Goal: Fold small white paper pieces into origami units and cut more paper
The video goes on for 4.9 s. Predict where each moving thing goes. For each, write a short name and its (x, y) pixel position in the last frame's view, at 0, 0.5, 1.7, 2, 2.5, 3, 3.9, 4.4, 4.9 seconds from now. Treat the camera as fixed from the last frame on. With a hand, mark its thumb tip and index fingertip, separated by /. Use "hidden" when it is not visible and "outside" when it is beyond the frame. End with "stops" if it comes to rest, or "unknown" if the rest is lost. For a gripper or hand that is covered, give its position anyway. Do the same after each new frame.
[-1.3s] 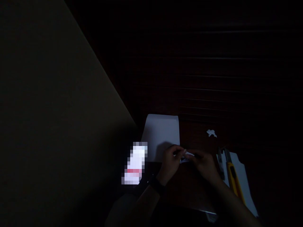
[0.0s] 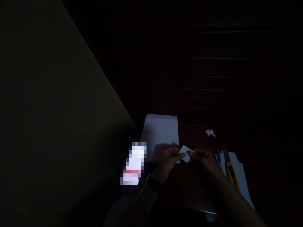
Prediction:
small folded white paper: (186, 153) (182, 155) (186, 168) (187, 165) (186, 161) (189, 154) (184, 152) (187, 150) (186, 148)
left hand: (185, 154)/(185, 152) (184, 152)/(182, 151) (186, 163)/(187, 165) (184, 160)/(185, 163) (182, 155)/(183, 161) (184, 149)/(185, 153) (182, 147)/(182, 147) (183, 148)/(181, 140) (185, 151)/(185, 146)
right hand: (190, 153)/(190, 156) (188, 153)/(187, 156) (189, 160)/(188, 162) (187, 164)/(189, 163) (186, 162)/(187, 159) (188, 154)/(190, 147) (190, 155)/(188, 141) (190, 153)/(188, 145) (192, 152)/(189, 145)

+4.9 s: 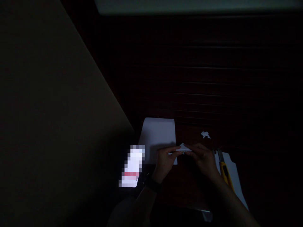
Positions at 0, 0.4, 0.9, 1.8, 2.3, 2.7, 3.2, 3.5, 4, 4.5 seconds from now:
small folded white paper: (183, 149) (185, 152) (184, 154) (185, 154) (185, 150) (183, 152) (182, 153) (183, 156) (185, 156) (187, 152)
left hand: (182, 151)/(181, 147) (181, 151)/(182, 150) (182, 150)/(182, 149) (182, 151)/(182, 150) (181, 149)/(181, 148) (183, 150)/(183, 151) (182, 151)/(181, 147) (183, 155)/(183, 158) stops
right hand: (188, 152)/(185, 146) (188, 153)/(186, 150) (188, 150)/(186, 149) (188, 151)/(187, 147) (183, 155)/(183, 160) (181, 157)/(181, 162) (182, 157)/(182, 160) (185, 159)/(185, 162) (184, 161)/(183, 162) (185, 157)/(187, 160)

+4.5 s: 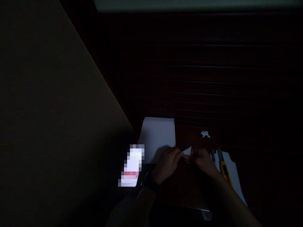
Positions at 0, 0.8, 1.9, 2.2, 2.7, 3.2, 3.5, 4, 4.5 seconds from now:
small folded white paper: (187, 152) (188, 149) (185, 148) (184, 152) (181, 154) stops
left hand: (181, 154)/(183, 159) (182, 152)/(184, 158) (178, 147)/(179, 143) (180, 147)/(180, 143) (181, 150)/(181, 147) (183, 153)/(183, 149) stops
right hand: (185, 157)/(187, 160) (189, 150)/(189, 141) (192, 148)/(189, 143) (190, 153)/(188, 147) (184, 157)/(181, 155) (185, 156)/(182, 155) (185, 150)/(184, 152) stops

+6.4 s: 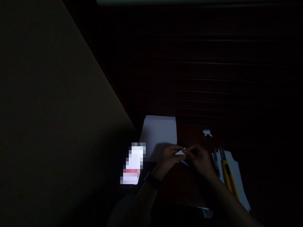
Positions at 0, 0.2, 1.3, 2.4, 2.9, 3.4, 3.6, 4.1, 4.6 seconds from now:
small folded white paper: (181, 154) (181, 155) (186, 165) (185, 163) (186, 163) (186, 165) (186, 164) (186, 166) (180, 148)
left hand: (187, 156)/(185, 149) (187, 157)/(185, 150) (189, 165)/(187, 149) (187, 154)/(188, 154) (185, 153)/(185, 157) (187, 154)/(186, 158) (186, 154)/(186, 158) (189, 156)/(189, 159) (176, 143)/(176, 143)
right hand: (186, 149)/(188, 150) (185, 150)/(185, 148) (186, 157)/(186, 157) (187, 154)/(186, 158) (186, 161)/(186, 154) (187, 159)/(187, 153) (186, 159)/(186, 151) (187, 161)/(186, 152) (189, 149)/(189, 138)

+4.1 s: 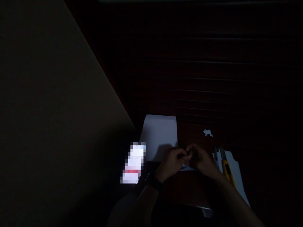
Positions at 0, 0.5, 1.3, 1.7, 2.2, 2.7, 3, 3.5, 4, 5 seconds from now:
small folded white paper: (187, 166) (181, 148) (186, 151) (188, 151) (188, 152) (187, 152) (188, 150) (187, 151) (185, 152) (186, 155)
left hand: (190, 156)/(189, 159) (176, 143)/(177, 143) (180, 148)/(182, 146) (183, 154)/(185, 144) (182, 152)/(184, 143) (183, 150)/(183, 143) (187, 154)/(185, 150) (185, 152)/(185, 151) (184, 150)/(184, 149) (185, 151)/(186, 151)
right hand: (187, 161)/(187, 151) (190, 149)/(190, 138) (185, 158)/(184, 152) (187, 155)/(186, 147) (188, 154)/(186, 146) (186, 154)/(185, 146) (186, 153)/(185, 148) (185, 154)/(185, 151) (185, 152)/(186, 153) (184, 157)/(186, 148)

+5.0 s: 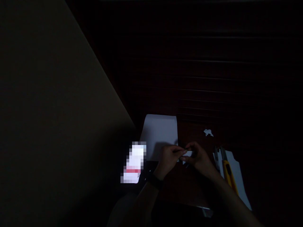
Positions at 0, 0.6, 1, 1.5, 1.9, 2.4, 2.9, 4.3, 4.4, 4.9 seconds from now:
small folded white paper: (187, 155) (184, 147) (184, 144) (184, 142) (183, 142) (182, 146) (183, 146) (185, 145) stops
left hand: (186, 150)/(186, 151) (180, 145)/(179, 146) (180, 146)/(180, 144) (182, 147)/(182, 146) (183, 147)/(182, 145) (185, 148)/(186, 149) (186, 148)/(186, 149) (186, 148)/(188, 149) (186, 148)/(188, 149) (186, 149)/(187, 152)
right hand: (184, 157)/(187, 148) (188, 152)/(192, 138) (185, 150)/(189, 146) (194, 145)/(192, 139) (190, 150)/(188, 145) (191, 151)/(188, 148) (191, 151)/(188, 148) (192, 150)/(192, 147) (191, 150)/(192, 148) (190, 151)/(193, 150)

